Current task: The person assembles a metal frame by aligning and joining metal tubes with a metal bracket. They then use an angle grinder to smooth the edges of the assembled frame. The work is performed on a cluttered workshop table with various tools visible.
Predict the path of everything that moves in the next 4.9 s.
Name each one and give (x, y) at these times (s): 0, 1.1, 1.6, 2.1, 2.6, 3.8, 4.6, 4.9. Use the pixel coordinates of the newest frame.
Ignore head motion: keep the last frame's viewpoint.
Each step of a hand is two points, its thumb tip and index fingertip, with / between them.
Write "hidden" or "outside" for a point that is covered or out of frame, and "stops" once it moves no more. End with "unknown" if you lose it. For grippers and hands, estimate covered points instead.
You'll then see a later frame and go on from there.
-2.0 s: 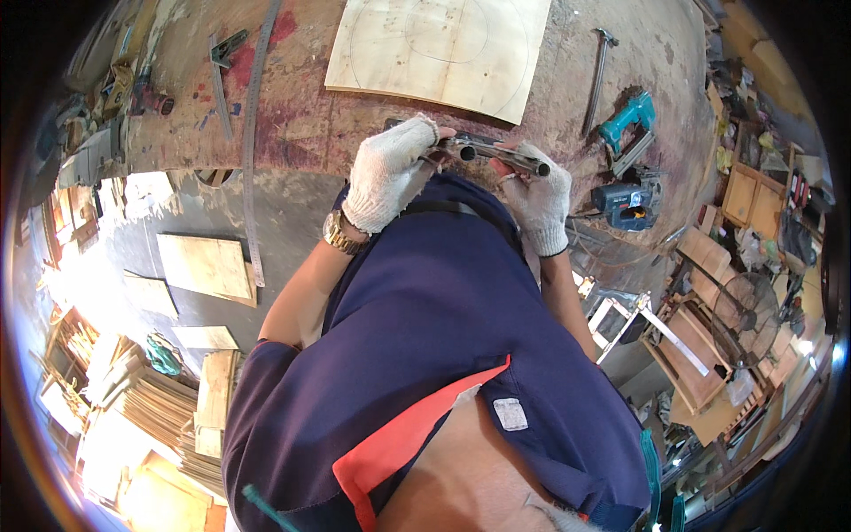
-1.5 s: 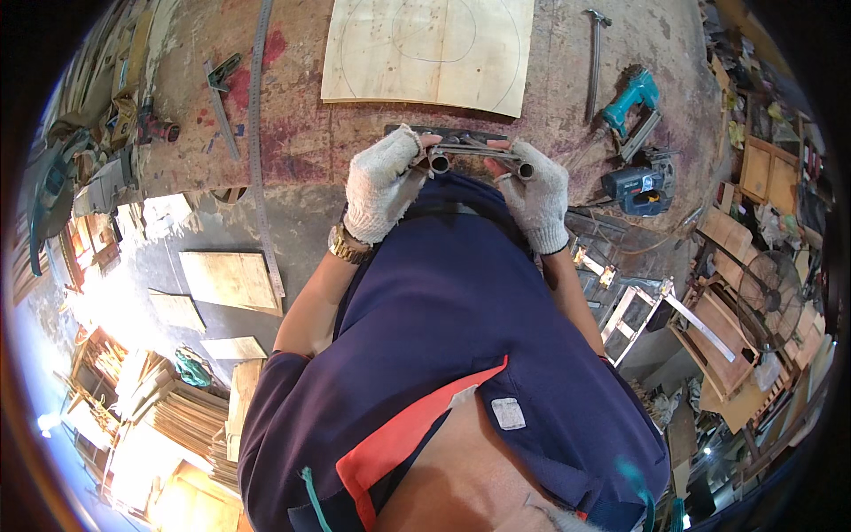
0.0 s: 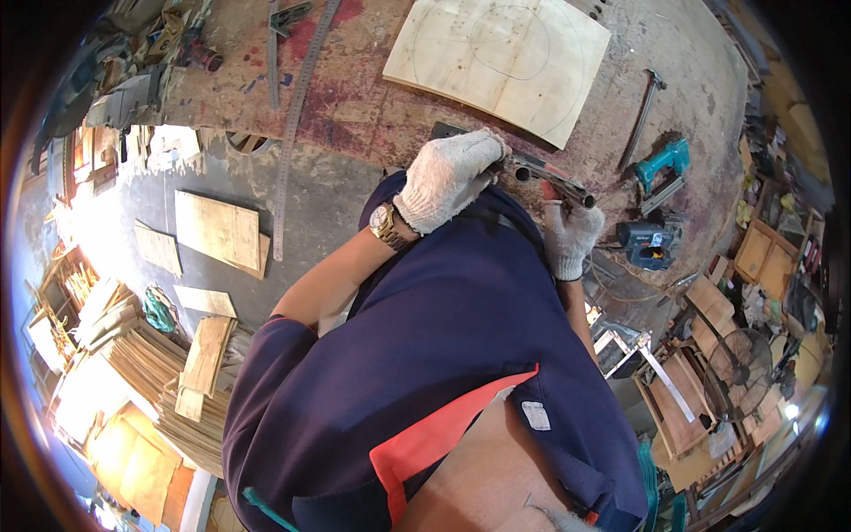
small H-shaped metal tube frame: (548, 180) (597, 173) stops
dark flat metal bracket with two long rods: (459, 134) (520, 162) (488, 153) (506, 197) (518, 238) hidden (490, 244) (491, 252)
left hand: (490, 169)/(505, 153) (487, 166)/(495, 129) (473, 154)/(472, 139) (498, 165)/(497, 159) (492, 239)/(496, 240) (511, 179)/(499, 186) (498, 173)/(512, 176) (514, 173)/(518, 178)
right hand: (549, 188)/(551, 167) (587, 180)/(574, 181) (492, 153)/(494, 148) (521, 197)/(511, 204) (532, 230)/(514, 245) (487, 187)/(483, 192) (492, 176)/(497, 174) (496, 178)/(492, 184)

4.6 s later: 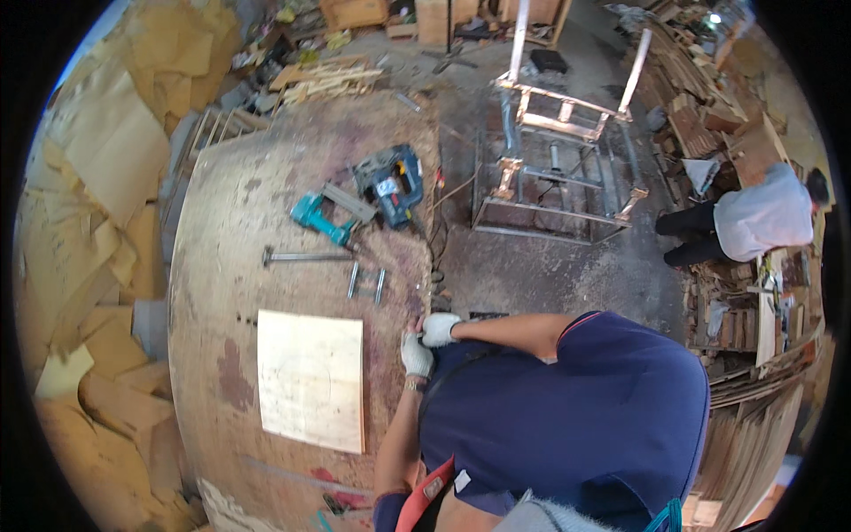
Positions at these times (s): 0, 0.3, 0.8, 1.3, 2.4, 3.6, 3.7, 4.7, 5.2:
dark flat metal bracket with two long rods: (481, 317) (486, 316) (488, 312) (493, 309) (494, 302) (499, 311) (498, 311) (498, 299) (499, 300)
left hand: (419, 333)/(417, 319) (412, 325)/(417, 315) (407, 324)/(411, 320) (389, 326)/(403, 317) (398, 331)/(411, 334) (390, 332)/(403, 327) (389, 331)/(403, 326) (407, 328)/(415, 336) (404, 328)/(414, 337)
right hand: (420, 342)/(421, 333) (420, 340)/(430, 335) (424, 344)/(429, 341) (416, 341)/(434, 340) (436, 349)/(441, 343) (435, 350)/(441, 344) (435, 349)/(441, 344) (445, 345)/(451, 340) (440, 346)/(449, 339)

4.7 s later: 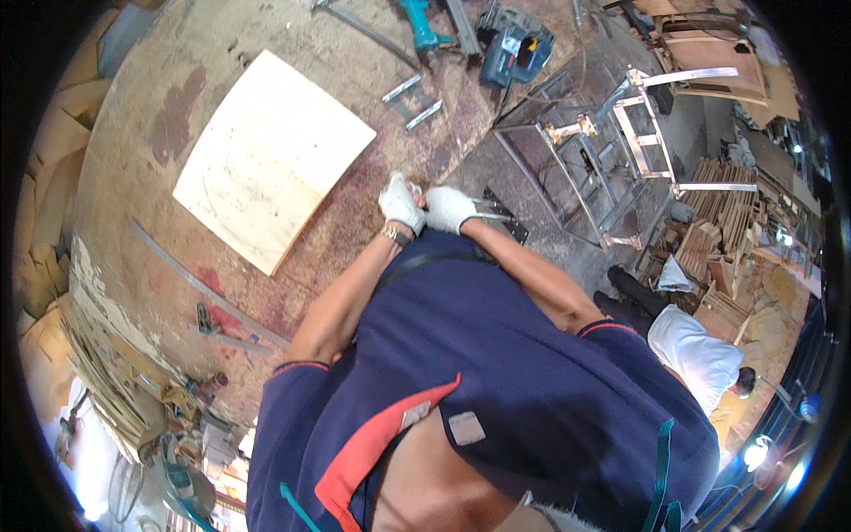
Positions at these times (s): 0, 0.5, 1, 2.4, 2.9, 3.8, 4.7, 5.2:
small H-shaped metal tube frame: (412, 102) (412, 102) (412, 102) (412, 102) (412, 102) (339, 171) (348, 203) (350, 199)
dark flat metal bracket with two long rods: (500, 214) (502, 216) (502, 213) (388, 206) (360, 208) (340, 242) stops
left hand: (396, 171)/(402, 185) (396, 169)/(402, 186) (399, 171)/(403, 188) (373, 213)/(366, 198) (336, 231)/(328, 222) (324, 242)/(299, 220) (340, 253)/(320, 235) (339, 247)/(321, 231)
right hand: (420, 213)/(426, 212) (416, 211)/(426, 211) (416, 213)/(431, 211) (387, 210)/(419, 206) (395, 151)/(385, 148) (361, 177)/(369, 170) (362, 201)/(381, 195) (367, 196)/(376, 187)

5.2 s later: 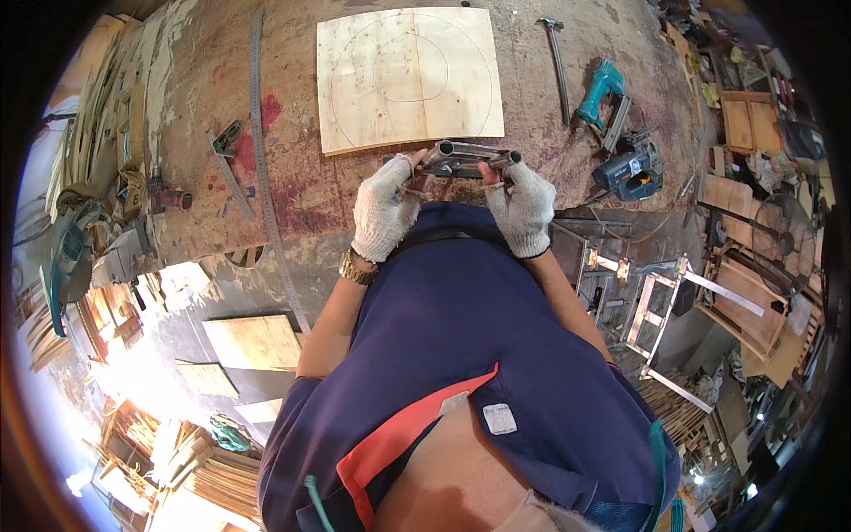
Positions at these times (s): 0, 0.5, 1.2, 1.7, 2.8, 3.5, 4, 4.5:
small H-shaped metal tube frame: (472, 154) (459, 166) (443, 166) (462, 157) (464, 161) (458, 165) (458, 159) (477, 157)
right hand: (483, 165)/(494, 165) (469, 177)/(488, 176) (456, 171)/(464, 162) (477, 173)/(486, 162) (480, 169)/(486, 157) (476, 175)/(486, 164) (477, 175)/(487, 164) (493, 166)/(503, 162)

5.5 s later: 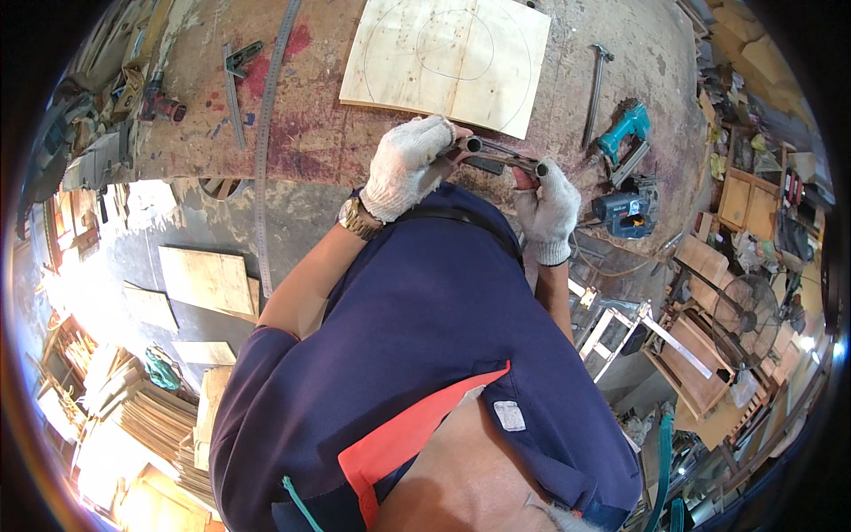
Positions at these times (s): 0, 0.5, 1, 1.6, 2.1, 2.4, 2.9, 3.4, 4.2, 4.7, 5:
small H-shaped metal tube frame: (504, 154) (464, 153) (465, 153) (457, 150) (461, 168) (463, 181) (458, 173) (455, 168) (365, 67) (349, 125) (351, 133)
left hand: (459, 157)/(465, 137) (430, 150)/(437, 138) (430, 153)/(435, 140) (437, 151)/(438, 132) (435, 154)/(437, 132) (445, 161)/(453, 166) (443, 126)/(452, 141) (439, 130)/(448, 143) (387, 76)/(383, 70) (364, 141)/(355, 133) (455, 191)/(457, 166)
right hand: (515, 166)/(523, 154) (477, 161)/(483, 152) (478, 164)/(488, 155) (467, 161)/(476, 154) (495, 178)/(504, 168) (479, 179)/(485, 185) (476, 176)/(474, 189) (471, 177)/(466, 178) (475, 178)/(472, 173) (466, 234)/(466, 241) (466, 266)/(467, 271)

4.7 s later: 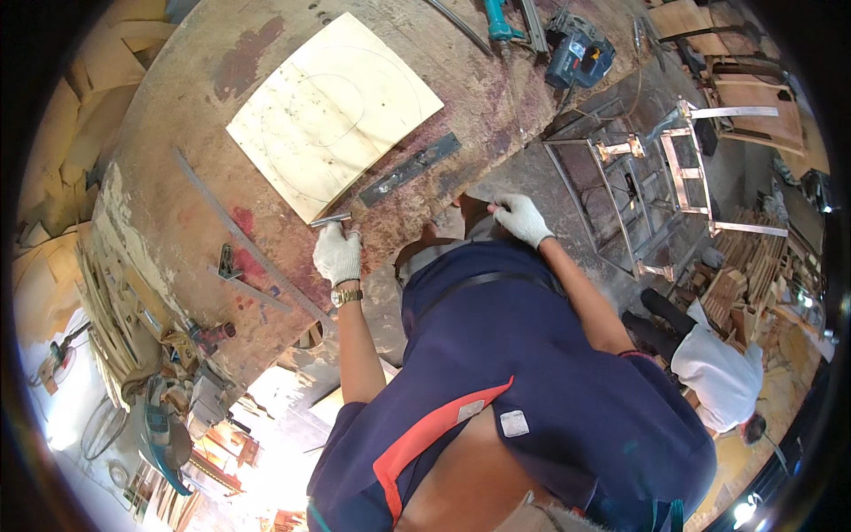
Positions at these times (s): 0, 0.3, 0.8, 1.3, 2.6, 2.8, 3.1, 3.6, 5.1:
dark flat metal bracket with two long rods: (410, 170) (410, 170) (388, 190) (424, 195) stops
angle grinder with green disc: hidden hidden hidden hidden hidden hidden hidden outside (644, 145)
left hand: (356, 226)/(345, 227) (437, 200)/(416, 185) (363, 121)/(373, 125) (429, 161)/(425, 150) (511, 184)/(504, 186) (527, 209)/(519, 209) (555, 209)/(546, 211) (553, 201)/(541, 205) (641, 219)/(612, 182)
right hand: (491, 208)/(498, 211) (517, 228)/(522, 230) (564, 255)/(564, 251) (576, 265)/(576, 262) (640, 18)/(643, 14) outside outside outside (679, 153)/(633, 153)

